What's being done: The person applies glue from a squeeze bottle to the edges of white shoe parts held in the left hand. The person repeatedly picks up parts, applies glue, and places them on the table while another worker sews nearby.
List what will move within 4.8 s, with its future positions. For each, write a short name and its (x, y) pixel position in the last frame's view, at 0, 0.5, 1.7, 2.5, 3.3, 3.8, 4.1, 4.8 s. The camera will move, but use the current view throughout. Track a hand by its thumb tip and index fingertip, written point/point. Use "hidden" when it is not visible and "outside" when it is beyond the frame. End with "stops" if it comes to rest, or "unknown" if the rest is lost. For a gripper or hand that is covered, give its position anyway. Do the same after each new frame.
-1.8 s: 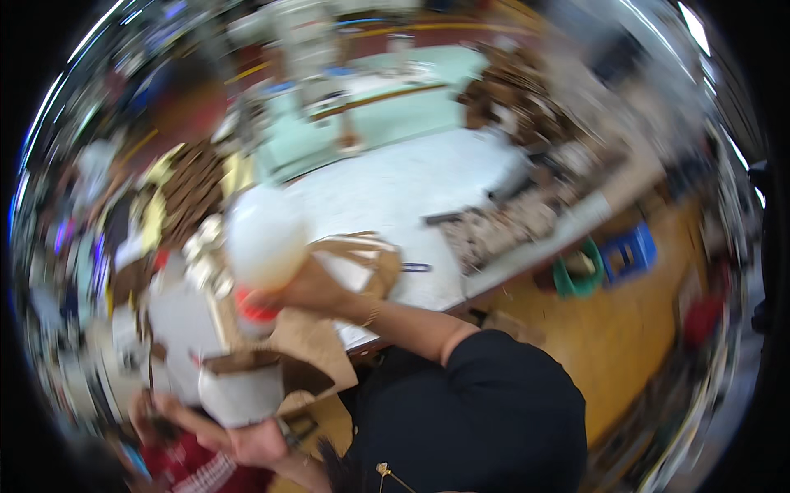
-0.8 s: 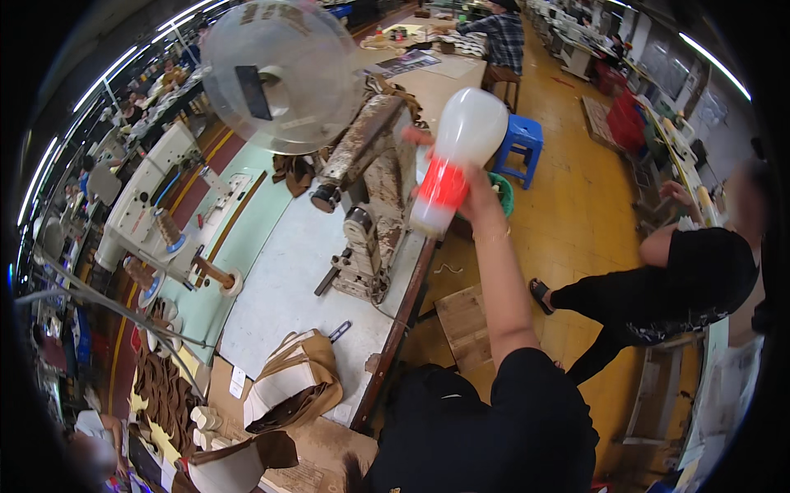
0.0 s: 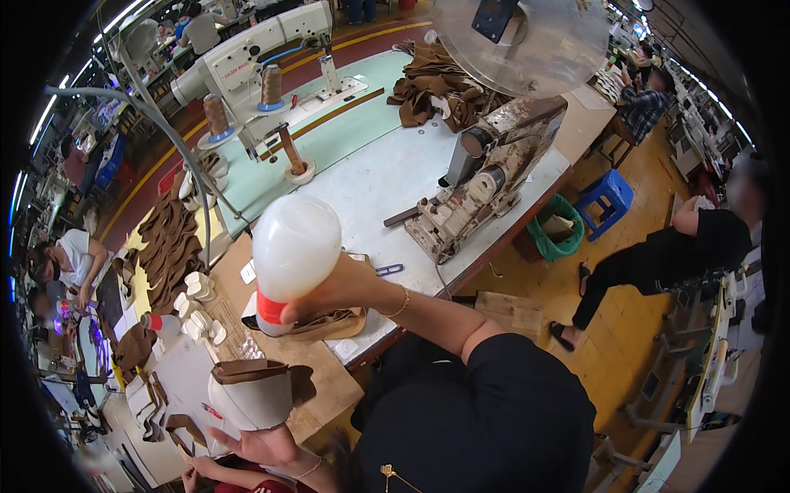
translucent glue bottle with red label: (291, 261) (302, 256) (231, 308) (242, 291) (247, 325) (227, 278) (252, 329) (270, 319)
white and brown shoe upper: (254, 394) (261, 377) (245, 388) hidden (229, 391) (240, 389) (215, 383) (214, 387)
left hand: (212, 435)/(220, 389) (236, 427)/(242, 370) (214, 442)/(231, 364) unknown
right hand: (289, 327)/(271, 275) (302, 297)/(280, 232) (242, 371)/(220, 339) (231, 340)/(218, 306) (234, 363)/(209, 329) (220, 327)/(209, 300) (255, 387)/(224, 352) (275, 375)/(238, 336)

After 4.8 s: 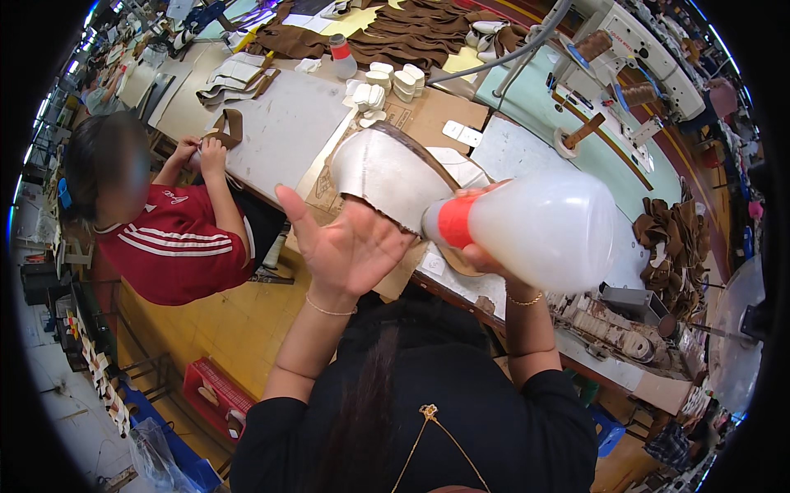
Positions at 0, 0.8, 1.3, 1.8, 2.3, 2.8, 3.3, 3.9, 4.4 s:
translucent glue bottle with red label: (521, 227) (567, 167) (569, 216) (536, 187) (502, 199) (481, 221) (513, 223) (526, 144) (529, 148)
white and brown shoe upper: (389, 176) (394, 206) (375, 207) (368, 202) (370, 197) (369, 188) (376, 191) (349, 176) (375, 148)
left hand: (273, 194)/(394, 153) (267, 229)/(390, 185) (308, 187)/(370, 165) (291, 203)/(367, 175) (288, 198)/(388, 176) (285, 199)/(406, 178) (266, 199)/(383, 167) (247, 188)/(350, 149) (383, 198)/(378, 164)
right hand: (444, 246)/(478, 190) (502, 187)/(528, 153) (513, 220)/(550, 155) (461, 204)/(498, 156) (442, 219)/(457, 183) (407, 237)/(429, 181) (447, 253)/(467, 194) (533, 160)/(493, 146) (574, 167)/(484, 120)

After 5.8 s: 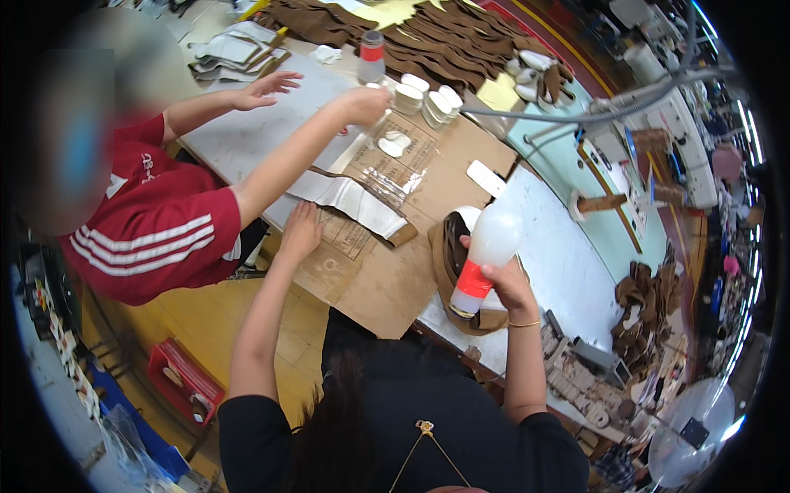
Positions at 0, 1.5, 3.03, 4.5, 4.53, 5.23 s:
translucent glue bottle with red label: (486, 256) (519, 255) (580, 273) (529, 414) (524, 424) (619, 361)
white and brown shoe upper: (349, 201) (330, 195) stops
white and brown shoe upper: (459, 261) (474, 260) (458, 381) (482, 417) (482, 417) (438, 404)
left hand: (322, 223)/(315, 212) (434, 250)/(440, 231) (395, 324)/(424, 295) (422, 357)/(470, 339) (422, 357)/(471, 339) (345, 349)/(400, 297)
right hand: (484, 265)/(476, 241) (536, 251)/(502, 240) (588, 286)/(568, 251) (480, 423)/(513, 377) (481, 435)/(507, 390) (606, 388)/(635, 315)

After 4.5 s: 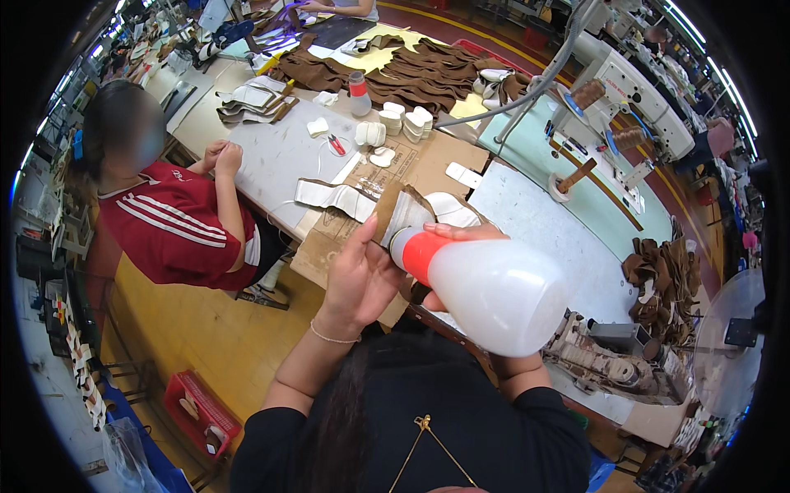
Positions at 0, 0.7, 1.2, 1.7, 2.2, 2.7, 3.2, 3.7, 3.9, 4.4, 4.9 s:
translucent glue bottle with red label: (479, 282) (563, 204) (507, 207) (506, 206) (467, 206) (464, 252) (495, 231) (541, 192) (505, 203) (501, 172) (484, 215)
white and brown shoe upper: (400, 216) (373, 230) (373, 241) (368, 228) (372, 234) (363, 212) (373, 236) (360, 225) (370, 221) (374, 235) (366, 209)
left hand: (370, 220)/(411, 207) (310, 207)/(357, 188) (318, 232)/(362, 210) (301, 214)/(363, 199) (304, 213)/(390, 209) (282, 210)/(383, 197) (281, 220)/(371, 207) (270, 193)/(354, 179) (296, 206)/(368, 192) (296, 211)/(372, 200) (280, 208)/(375, 191)
right hand: (433, 296)/(443, 232) (551, 218)/(564, 168) (459, 235)/(474, 183) (470, 229)/(492, 170) (408, 230)/(420, 185) (408, 288)/(417, 214) (442, 279)/(464, 181) (523, 203)/(524, 165) (467, 221)/(480, 177) (451, 195)/(466, 172) (427, 238)/(435, 190)

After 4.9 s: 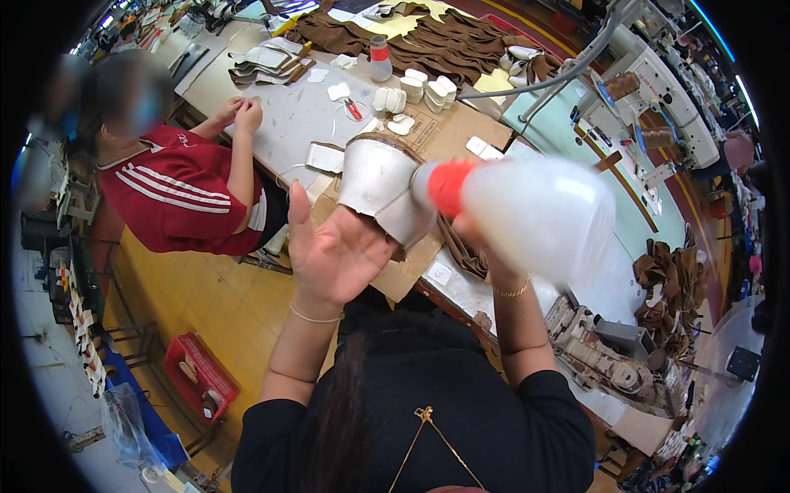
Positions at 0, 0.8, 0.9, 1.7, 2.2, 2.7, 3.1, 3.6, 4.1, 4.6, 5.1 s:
translucent glue bottle with red label: (516, 210) (563, 244) (547, 279) (587, 207) (559, 265) (562, 172) (574, 195) (576, 182) (556, 198) (557, 234) (600, 197)
white and brown shoe upper: (384, 190) (377, 203) (371, 187) (363, 213) (377, 211) (381, 217) (385, 201) (376, 214) (381, 213) (379, 212) (407, 212)
left hand: (287, 184)/(395, 170) (263, 189)/(361, 154) (270, 202)/(366, 164) (238, 224)/(331, 173) (250, 230)/(359, 179) (258, 245)/(354, 186) (258, 211)/(365, 168) (226, 190)/(348, 138) (268, 209)/(365, 176) (301, 236)/(364, 183) (302, 178)/(390, 167)
right hand: (452, 229)/(464, 175) (523, 282)/(555, 180) (494, 333)/(542, 215) (537, 219)/(577, 152) (513, 317)/(541, 189) (501, 191)/(536, 143) (492, 222)/(556, 148) (542, 188)/(562, 154) (519, 225)/(534, 148) (504, 265)/(530, 165) (571, 196)/(592, 159)

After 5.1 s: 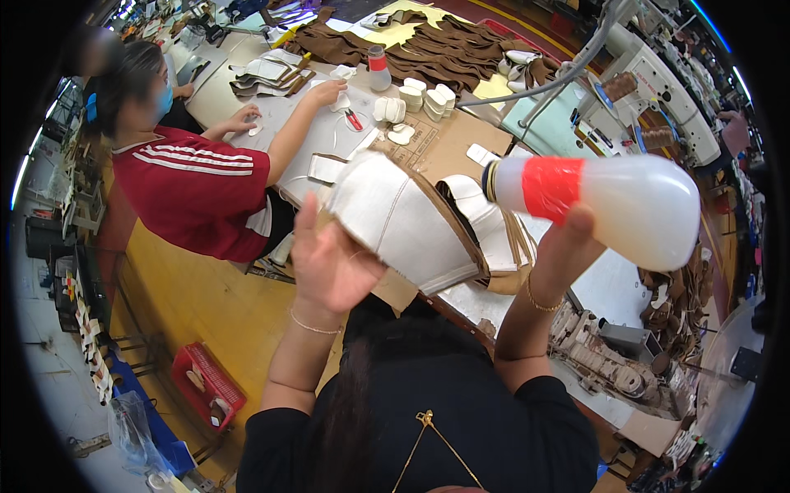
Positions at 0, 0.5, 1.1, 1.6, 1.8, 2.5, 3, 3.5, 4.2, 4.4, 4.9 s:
translucent glue bottle with red label: (595, 201) (515, 218) (529, 233) (521, 256) (522, 261) (571, 228) (564, 168) (527, 244) (535, 231) (503, 274) (530, 235)
white and brown shoe upper: (402, 222) (383, 217) (384, 209) (402, 213) (405, 203) (405, 226) (395, 241) (384, 209) (403, 219) (390, 206) (398, 218)
left hand: (299, 191)/(385, 178) (376, 278)/(398, 203) (392, 317)/(414, 219) (282, 226)/(425, 200) (286, 222)/(429, 202) (279, 234)/(396, 205) (235, 230)/(371, 178) (319, 247)/(383, 202) (329, 239)/(419, 207) (313, 226)/(414, 198) (294, 224)/(418, 198)
right hand: (563, 202)/(587, 162) (446, 251)/(473, 185) (473, 288)/(494, 172) (440, 293)/(483, 201) (453, 314)/(484, 207) (500, 239)/(540, 168) (501, 186)/(524, 162) (437, 267)/(477, 182) (478, 266)/(520, 182) (438, 308)/(475, 211) (466, 280)/(503, 186)

